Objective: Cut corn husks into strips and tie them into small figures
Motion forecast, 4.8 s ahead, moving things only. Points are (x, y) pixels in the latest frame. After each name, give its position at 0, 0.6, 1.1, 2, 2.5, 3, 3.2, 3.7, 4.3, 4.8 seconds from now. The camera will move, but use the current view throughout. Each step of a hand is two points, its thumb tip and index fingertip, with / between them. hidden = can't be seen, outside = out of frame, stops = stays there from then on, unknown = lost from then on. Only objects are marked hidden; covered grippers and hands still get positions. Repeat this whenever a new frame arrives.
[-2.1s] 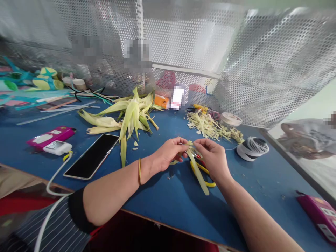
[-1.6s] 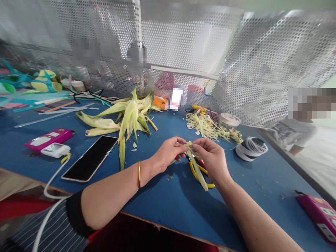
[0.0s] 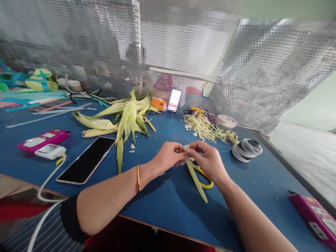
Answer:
knotted pale green corn husk strip: (188, 155) (196, 168) (195, 169) (188, 159) (186, 152) (184, 141) (182, 141) (184, 142) (181, 142) (185, 143)
left hand: (191, 155)/(186, 155) (196, 170)/(195, 174) (197, 174)/(196, 178) (194, 153)/(190, 158) (191, 149)/(186, 153) (187, 144)/(188, 143) (185, 145)/(188, 143) (187, 146)/(189, 144) (184, 142)/(185, 142) (187, 145)/(190, 144)
right hand: (188, 148)/(189, 152) (193, 142)/(195, 150) (204, 135)/(203, 141) (198, 139)/(194, 139) (193, 147)/(192, 152) (198, 146)/(195, 148) (180, 154)/(180, 160) (178, 155)/(181, 163) (175, 165)/(179, 173) (188, 146)/(190, 151)

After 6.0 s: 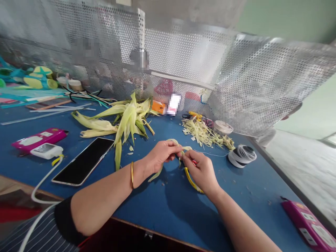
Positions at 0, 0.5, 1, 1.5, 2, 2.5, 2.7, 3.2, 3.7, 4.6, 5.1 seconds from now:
knotted pale green corn husk strip: (183, 150) (187, 152) (188, 156) (188, 162) (191, 161) (189, 157) (187, 152) (185, 150) (185, 149) (192, 159) (184, 146)
left hand: (186, 147)/(180, 152) (191, 152)/(183, 157) (194, 156)/(185, 163) (198, 163)/(189, 168) (198, 159)/(190, 168) (198, 162)/(187, 167) (192, 149)/(187, 156) (191, 148)/(182, 155) (190, 147)/(183, 154) (193, 159)/(193, 165) (184, 143)/(188, 148)
right hand: (183, 155)/(185, 164) (189, 147)/(189, 155) (189, 148)/(191, 156) (188, 151)/(187, 157) (190, 149)/(192, 155) (194, 146)/(193, 150) (197, 146)/(195, 152) (186, 153)/(192, 165) (187, 150)/(191, 163) (193, 149)/(195, 154) (192, 147)/(189, 154)

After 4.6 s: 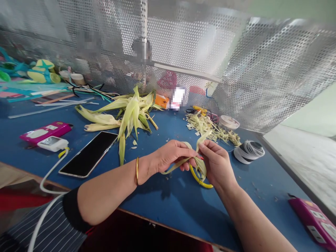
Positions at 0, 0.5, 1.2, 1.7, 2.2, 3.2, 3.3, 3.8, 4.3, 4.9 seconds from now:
knotted pale green corn husk strip: (196, 154) (189, 140) (187, 145) (188, 146) (185, 150) (184, 146) (184, 145) (192, 150) (185, 141) (193, 155)
left hand: (198, 154)/(198, 159) (189, 137)/(192, 142) (192, 145)/(194, 146) (191, 140)/(192, 148) (190, 149)/(190, 151) (191, 144)/(188, 148) (190, 142)/(189, 146) (199, 153)/(194, 160) (188, 139)/(187, 143) (198, 158)/(193, 163)
right hand: (199, 144)/(200, 148) (197, 142)/(194, 148) (195, 146)/(196, 153) (196, 147)/(197, 154) (196, 148)/(195, 155) (186, 160)/(181, 165) (187, 160)/(181, 163) (191, 146)/(190, 150) (191, 146)/(191, 153) (195, 144)/(193, 147)

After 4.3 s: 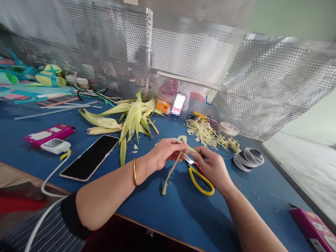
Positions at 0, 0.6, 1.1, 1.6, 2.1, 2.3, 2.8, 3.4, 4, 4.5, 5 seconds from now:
knotted pale green corn husk strip: (185, 146) (194, 161) (192, 158) (188, 149) (193, 141) (194, 142) (194, 158) (187, 148) (189, 148) (185, 146) (193, 166)
left hand: (189, 145)/(188, 149) (198, 164)/(193, 169) (193, 155)/(193, 161) (189, 151)/(190, 150) (186, 144)/(189, 144) (185, 138)/(188, 134) (196, 155)/(195, 156) (190, 147)/(189, 149) (195, 151)/(196, 151) (190, 141)/(191, 144) (201, 177)/(198, 186)
right hand: (192, 152)/(191, 159) (196, 150)/(194, 153) (209, 141)/(201, 142) (190, 154)/(192, 159) (204, 146)/(202, 150) (211, 147)/(202, 146) (209, 151)/(197, 148) (191, 153)/(190, 158) (195, 152)/(191, 153) (189, 156)/(190, 160) (190, 156)/(189, 162)

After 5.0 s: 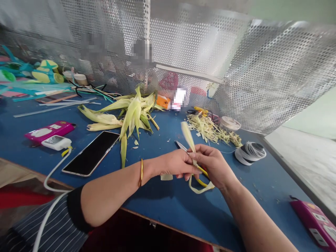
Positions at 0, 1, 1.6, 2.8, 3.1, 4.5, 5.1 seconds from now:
knotted pale green corn husk strip: (194, 160) (182, 145) (190, 147) (188, 145) (188, 146) (189, 146) (193, 151)
left hand: (202, 171)/(198, 180) (187, 140)/(190, 144) (191, 142)/(192, 149) (189, 140)/(193, 146) (189, 140)/(193, 146) (191, 142)/(191, 150) (197, 149)/(194, 156)
right hand: (191, 151)/(190, 156) (181, 164)/(171, 162) (196, 146)/(194, 150) (195, 144)/(200, 155) (196, 143)/(196, 151) (204, 149)/(199, 141) (194, 144)/(193, 151)

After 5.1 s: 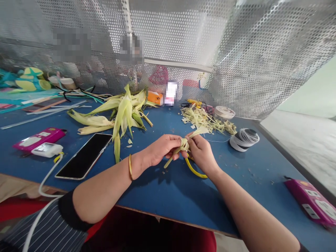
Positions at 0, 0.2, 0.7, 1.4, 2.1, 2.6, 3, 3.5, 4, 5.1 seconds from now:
knotted pale green corn husk strip: (184, 143) (184, 142) (185, 141) (179, 140) (183, 138) (183, 141) (183, 141) (183, 139) (185, 142) (191, 159)
left hand: (188, 141)/(185, 149) (186, 139)/(182, 143) (189, 146)/(188, 144) (181, 137)/(181, 138) (183, 141)/(178, 138) (185, 141)/(179, 139) (185, 141)/(180, 139) (185, 140)/(181, 138) (187, 144)/(182, 138) (193, 168)/(191, 168)
right hand: (186, 137)/(185, 144) (187, 137)/(188, 147) (189, 136)/(190, 143) (191, 146)/(182, 144) (189, 136)/(191, 145) (187, 140)/(190, 149) (187, 139)/(190, 148) (188, 138)/(188, 142) (188, 138)/(188, 136) (188, 136)/(191, 142)

